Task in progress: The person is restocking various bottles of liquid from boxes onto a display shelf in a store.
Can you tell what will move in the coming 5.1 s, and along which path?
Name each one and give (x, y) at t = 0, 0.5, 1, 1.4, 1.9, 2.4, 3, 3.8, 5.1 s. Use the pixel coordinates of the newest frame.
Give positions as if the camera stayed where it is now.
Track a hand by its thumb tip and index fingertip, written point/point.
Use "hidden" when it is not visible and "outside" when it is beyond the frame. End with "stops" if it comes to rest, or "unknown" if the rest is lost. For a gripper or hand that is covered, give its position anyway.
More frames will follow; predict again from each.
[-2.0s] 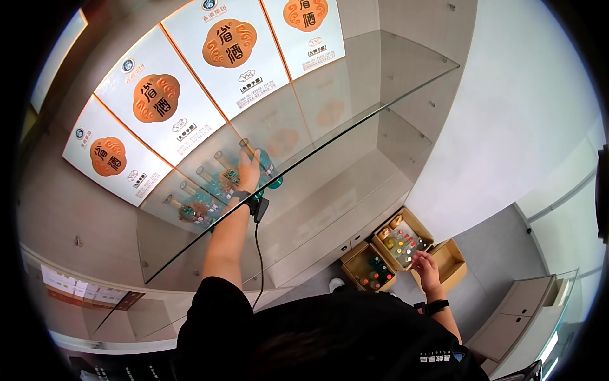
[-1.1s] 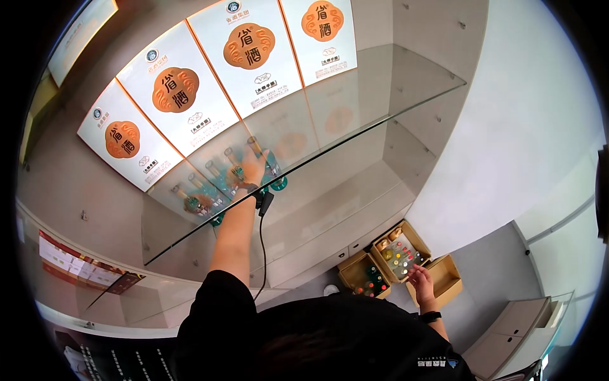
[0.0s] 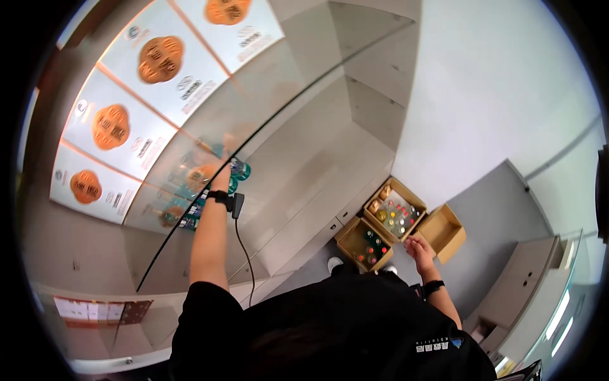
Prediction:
teal glass bottle with gold cap: (369, 236) (369, 236) (369, 236) (367, 230) (365, 227) (382, 250) (348, 226) (252, 164) (245, 146)
left hand: (223, 148)/(209, 149) (373, 225)/(379, 219) (373, 226)/(374, 220) (372, 229)/(371, 225) (367, 228)/(364, 226) (386, 242)/(381, 239) (344, 262)/(332, 245) (249, 189)/(237, 178) (215, 138)/(205, 130)
right hand: (412, 235)/(407, 231) (417, 248)/(413, 245) (410, 282)/(407, 279) (401, 288)/(399, 287) (401, 276)/(399, 274) (401, 265)/(403, 242) (340, 235)/(331, 206) (246, 164)/(241, 152) (241, 165)/(234, 141)

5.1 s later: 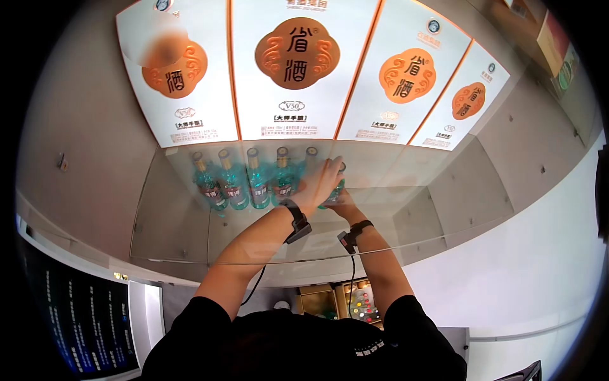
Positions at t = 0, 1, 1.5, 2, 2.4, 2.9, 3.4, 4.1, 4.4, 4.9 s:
teal glass bottle with gold cap: (333, 317) (333, 317) (333, 317) (333, 317) (333, 317) (333, 318) (331, 312) (355, 325) (363, 344) (372, 334)
left hand: (339, 173)/(338, 156) (339, 164)/(345, 146) (338, 162)/(344, 147) (374, 237)/(387, 215) (367, 328)/(373, 324) (341, 321)/(343, 315) (341, 316)/(340, 312) (365, 333)/(368, 328) (385, 358)/(390, 352) (393, 340)/(394, 329)
right hand: (318, 201)/(327, 174) (376, 271)/(382, 258) (402, 341)/(406, 335) (380, 361)/(381, 357) (362, 368)/(362, 365) (337, 378)/(337, 377) (332, 376)/(332, 374) (363, 360)/(368, 351) (369, 362)/(380, 338) (378, 357)/(380, 336)

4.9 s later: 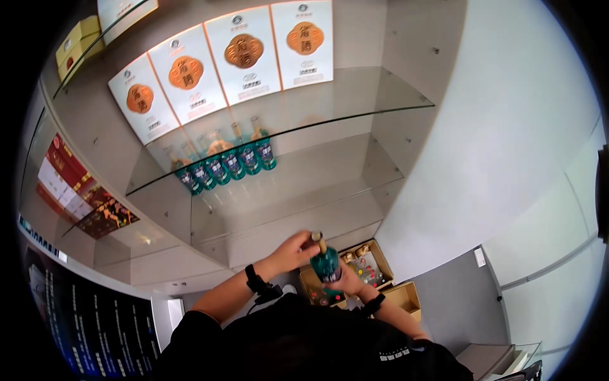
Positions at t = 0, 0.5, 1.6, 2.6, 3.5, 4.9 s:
teal glass bottle with gold cap: (326, 263) (302, 207) (292, 140) (288, 139) (285, 137) (281, 136)
left hand: (317, 243)/(319, 234) (299, 185)/(299, 178) (294, 126)/(286, 124) (289, 121)/(278, 118) (286, 119)/(276, 113) (296, 272)/(295, 271)
right hand: (323, 277)/(325, 257) (292, 223)/(305, 206) (380, 241)/(386, 234) (391, 255)/(398, 249) (383, 261)/(387, 256) (384, 309)/(384, 312)

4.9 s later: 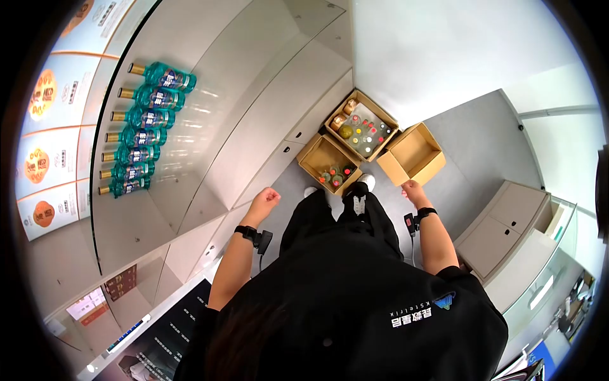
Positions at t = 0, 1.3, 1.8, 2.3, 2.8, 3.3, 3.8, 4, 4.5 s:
clear bottle with red cap and green label: (337, 181) (332, 172) (332, 171) (309, 177) (222, 224) (168, 215) (199, 203) (204, 184) (224, 91)
left hand: (278, 194)/(277, 194) (320, 224)/(319, 226) (314, 231)/(314, 231) (307, 215)/(306, 212) (266, 216)/(240, 180) (193, 245)/(205, 191) (234, 213)/(224, 171) (233, 197)/(210, 156) (226, 102)/(201, 76)
right hand: (401, 182)/(402, 185) (337, 184)/(337, 179) (335, 185)/(336, 181) (332, 191)/(332, 184) (203, 230)/(209, 215) (145, 230)/(137, 201) (187, 213)/(176, 183) (205, 200)/(187, 168) (284, 120)/(267, 96)

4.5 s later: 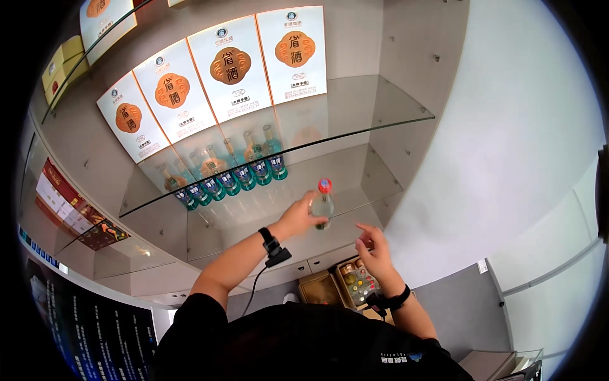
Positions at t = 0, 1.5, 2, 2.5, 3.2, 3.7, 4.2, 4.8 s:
clear bottle with red cap and green label: (323, 205) (295, 157) (294, 156) (295, 156) (293, 153) (294, 155) (293, 152) (291, 151)
left hand: (324, 213)/(318, 187) (302, 154)/(295, 146) (302, 155)/(291, 143) (294, 145)/(286, 122) (286, 140)/(289, 121) (289, 143)/(288, 120) (288, 136)/(287, 121) (288, 138)/(287, 122)
right hand: (361, 241)/(361, 225) (383, 287)/(384, 284) (384, 289)/(384, 286) (384, 288)/(384, 284) (375, 280)/(375, 276) (372, 280)/(372, 276) (377, 289)/(378, 285) (381, 296)/(382, 292)

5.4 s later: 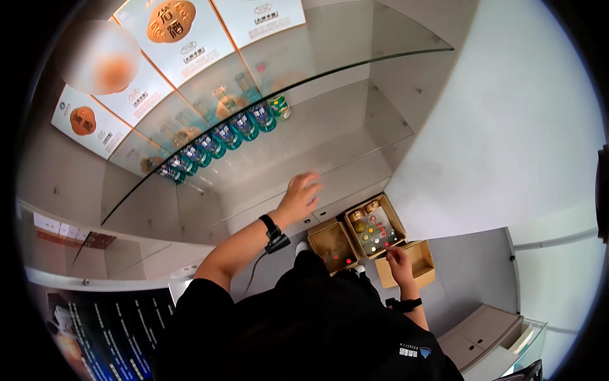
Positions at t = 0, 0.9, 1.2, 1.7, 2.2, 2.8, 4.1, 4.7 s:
clear bottle with orange cap and yellow label: (326, 257) (326, 257) (326, 257) (324, 251) (319, 256) (325, 268) (326, 194) (336, 159)
left hand: (316, 201)/(324, 193) (318, 258)/(318, 253) (325, 258)/(323, 251) (324, 254)/(321, 252) (310, 263)/(311, 258) (309, 268)/(310, 255) (299, 159)/(312, 152) (332, 129)/(332, 128)
right hand: (387, 252)/(386, 247) (351, 259)/(350, 257) (347, 261)/(346, 259) (343, 275)/(341, 274) (335, 264)/(335, 264) (331, 257)/(321, 260) (356, 208)/(329, 211) (353, 175)/(333, 181)

